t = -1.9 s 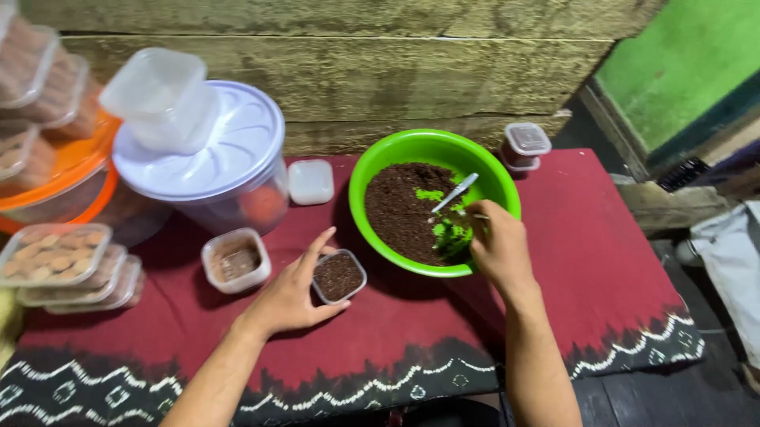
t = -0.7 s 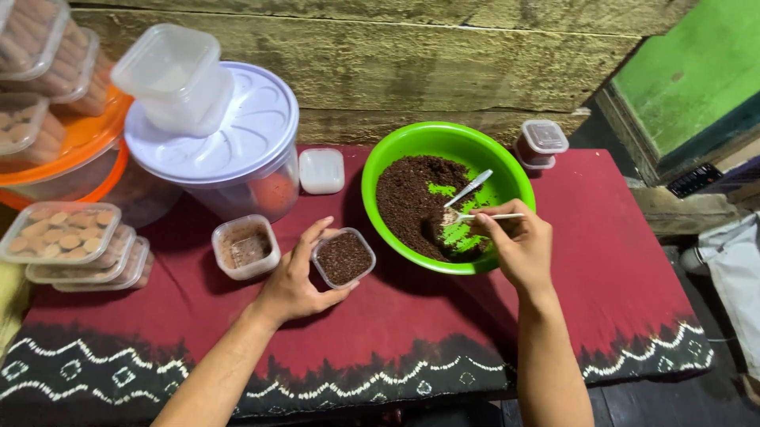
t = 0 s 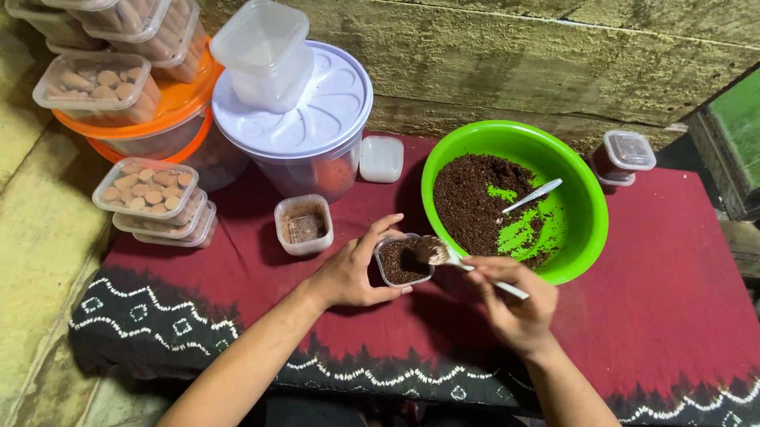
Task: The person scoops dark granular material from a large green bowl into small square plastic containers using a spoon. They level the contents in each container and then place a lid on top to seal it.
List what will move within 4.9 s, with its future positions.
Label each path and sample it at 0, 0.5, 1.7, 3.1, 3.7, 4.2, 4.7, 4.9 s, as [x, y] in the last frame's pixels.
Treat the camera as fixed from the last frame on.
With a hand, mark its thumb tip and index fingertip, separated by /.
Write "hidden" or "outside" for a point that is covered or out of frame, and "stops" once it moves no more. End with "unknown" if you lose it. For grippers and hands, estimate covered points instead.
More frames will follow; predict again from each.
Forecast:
white plastic spoon: [467, 267] [426, 268] [435, 289] [433, 287] [421, 291] [423, 288] stops
left hand: [405, 294]/[401, 215] [404, 299]/[409, 220] [407, 303]/[414, 220] [406, 302]/[418, 229] [404, 303]/[412, 227] stops
right hand: [465, 275]/[476, 278] [440, 296]/[430, 294] [437, 296]/[441, 299] [434, 298]/[434, 294] [421, 304]/[422, 298] [426, 298]/[429, 292] stops

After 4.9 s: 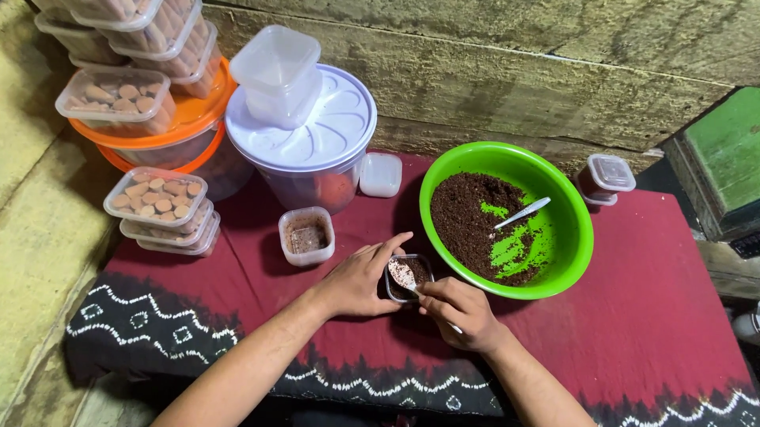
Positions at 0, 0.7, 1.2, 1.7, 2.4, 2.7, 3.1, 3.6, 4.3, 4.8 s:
white plastic spoon: [418, 293] [420, 293] [424, 289] [429, 288] [427, 290] [427, 290] [430, 290] [434, 290] [419, 291] [420, 290]

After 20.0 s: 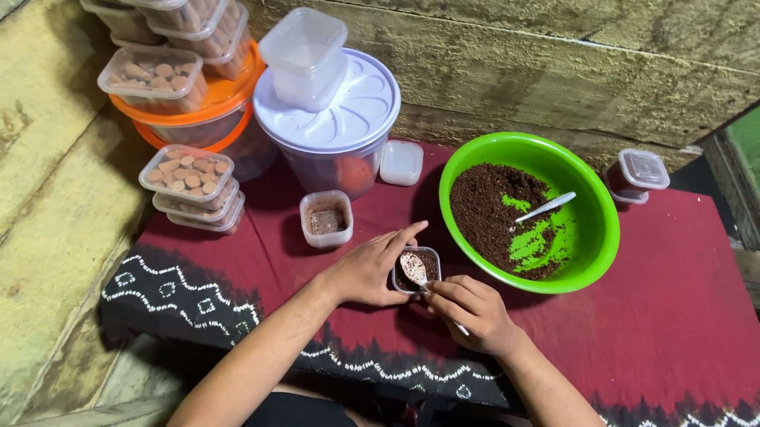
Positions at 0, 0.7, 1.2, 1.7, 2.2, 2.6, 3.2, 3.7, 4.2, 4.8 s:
white plastic spoon: [427, 289] [425, 287] [429, 286] [440, 280] [442, 280] [431, 282] [430, 280] [432, 282] stops
left hand: [411, 301]/[425, 223] [409, 298]/[424, 223] [404, 287]/[424, 219] [411, 296]/[426, 217] [407, 297]/[427, 223] [410, 297]/[421, 217] [411, 294]/[421, 216] [407, 298]/[425, 221] [405, 293]/[424, 220] [409, 299]/[420, 219]
right hand: [430, 305]/[428, 296] [425, 303]/[425, 295] [436, 294]/[429, 296] [442, 286]/[433, 289] [441, 289]/[436, 288] [431, 289]/[427, 292] [431, 288]/[427, 289] [431, 291]/[431, 294] stops

